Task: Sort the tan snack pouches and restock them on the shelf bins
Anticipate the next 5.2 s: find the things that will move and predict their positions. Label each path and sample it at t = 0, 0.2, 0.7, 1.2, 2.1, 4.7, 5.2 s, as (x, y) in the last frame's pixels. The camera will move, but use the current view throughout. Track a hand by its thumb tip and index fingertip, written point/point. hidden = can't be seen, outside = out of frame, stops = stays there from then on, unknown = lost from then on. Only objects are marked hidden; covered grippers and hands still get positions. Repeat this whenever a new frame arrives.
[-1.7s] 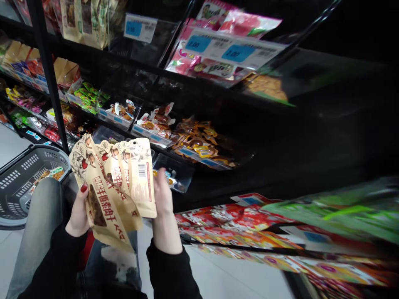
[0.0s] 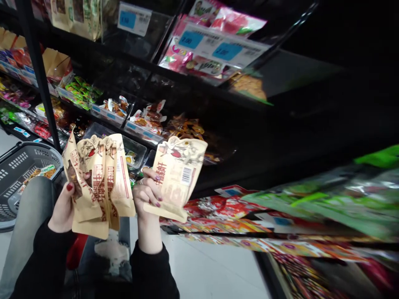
stack of tan snack pouches: (99, 183) (98, 183) (99, 186) (110, 183) (104, 180) (89, 180) (98, 180)
tan snack pouch: (176, 178) (180, 178) (159, 176) (142, 175) hidden hidden hidden
tan snack pouch: hidden hidden hidden hidden hidden (151, 151) (135, 161)
left hand: (74, 181)/(83, 180) (71, 181)/(80, 178) (66, 185)/(77, 180) (84, 184)/(93, 184) (92, 180)/(98, 175) (66, 182)/(79, 177) (83, 183)/(93, 180)

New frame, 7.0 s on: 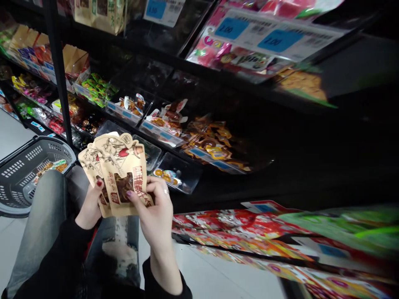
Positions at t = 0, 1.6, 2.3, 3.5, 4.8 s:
stack of tan snack pouches: (113, 174) (120, 186) (118, 187) (111, 177) hidden
tan snack pouch: hidden hidden hidden (185, 193) (192, 186)
left hand: (103, 177)/(110, 167) (101, 200)/(104, 188) (108, 202)/(109, 187) (100, 195)/(103, 174) unknown

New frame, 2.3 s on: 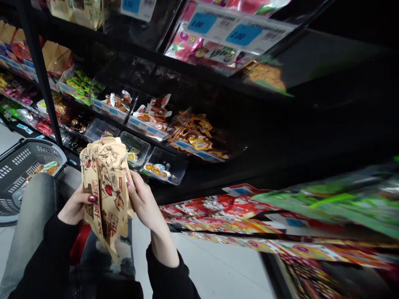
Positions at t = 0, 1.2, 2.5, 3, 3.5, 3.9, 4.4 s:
stack of tan snack pouches: (106, 184) (98, 176) hidden (109, 183) (108, 183) (108, 185) (100, 170)
tan snack pouch: hidden (168, 184) (175, 177) hidden hidden hidden hidden
left hand: (96, 200)/(97, 185) (88, 194)/(90, 173) unknown
right hand: (126, 180)/(118, 171) (174, 183)/(171, 176) (167, 161)/(150, 161) unknown

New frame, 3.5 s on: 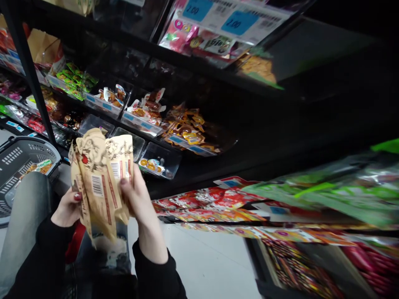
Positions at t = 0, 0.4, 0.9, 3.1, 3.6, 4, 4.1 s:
stack of tan snack pouches: (102, 180) (102, 183) (92, 168) (106, 181) (101, 183) stops
right hand: (129, 170)/(117, 159) (131, 170)/(119, 157) (97, 191)/(102, 196) (127, 167)/(128, 171) (120, 174)/(118, 164) (120, 169)/(118, 159) (122, 168)/(121, 156)

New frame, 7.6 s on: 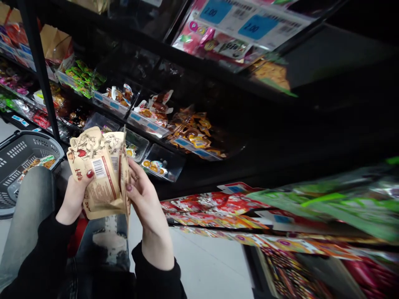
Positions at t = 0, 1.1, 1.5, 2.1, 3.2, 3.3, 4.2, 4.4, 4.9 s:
stack of tan snack pouches: (99, 173) (106, 177) (107, 175) (90, 164) (94, 163) (94, 163) (99, 167) (107, 172) (105, 171)
tan snack pouch: hidden hidden hidden (131, 171) (159, 168) (158, 167) (153, 171) (138, 174) (129, 176)
left hand: (92, 168)/(94, 160) (86, 173)/(97, 167) (82, 168)/(95, 166) (88, 169)/(93, 162) (79, 164)/(76, 152) (79, 164)/(77, 152) (75, 167)/(76, 154) (83, 173)/(83, 167) (88, 175)/(96, 172)
right hand: (126, 180)/(128, 159) (132, 162)/(126, 154) (152, 161)/(144, 156) (132, 165)/(128, 158) (192, 172)/(159, 152) (190, 172)/(158, 153) (164, 164)/(164, 168) (140, 164)/(139, 167) (130, 162)/(128, 165)

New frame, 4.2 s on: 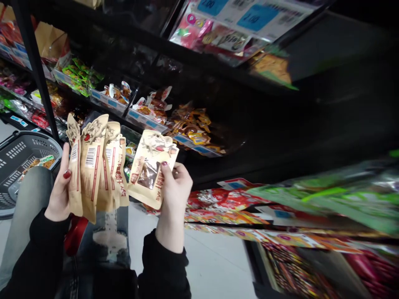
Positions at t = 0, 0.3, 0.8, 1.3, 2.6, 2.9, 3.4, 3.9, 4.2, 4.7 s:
stack of tan snack pouches: (97, 166) (105, 170) (103, 170) (104, 172) (95, 167) (88, 165) (92, 164) (85, 159) (86, 165) (94, 172)
tan snack pouch: (152, 169) (137, 172) (128, 174) hidden hidden hidden hidden hidden hidden hidden
tan snack pouch: hidden hidden hidden hidden (104, 163) (125, 158) (146, 144) (92, 160) (94, 165) (155, 154)
left hand: (72, 167)/(73, 153) (81, 172)/(80, 167) (86, 175)/(94, 171) (83, 176)/(94, 171) (92, 174)/(92, 172) (93, 172)/(93, 166) (90, 170)/(91, 165) (98, 174)/(96, 169) (93, 171)/(90, 164) (79, 179)/(79, 176)
right hand: (162, 162)/(163, 166) (138, 162)/(137, 165) (128, 161)/(127, 163) unknown

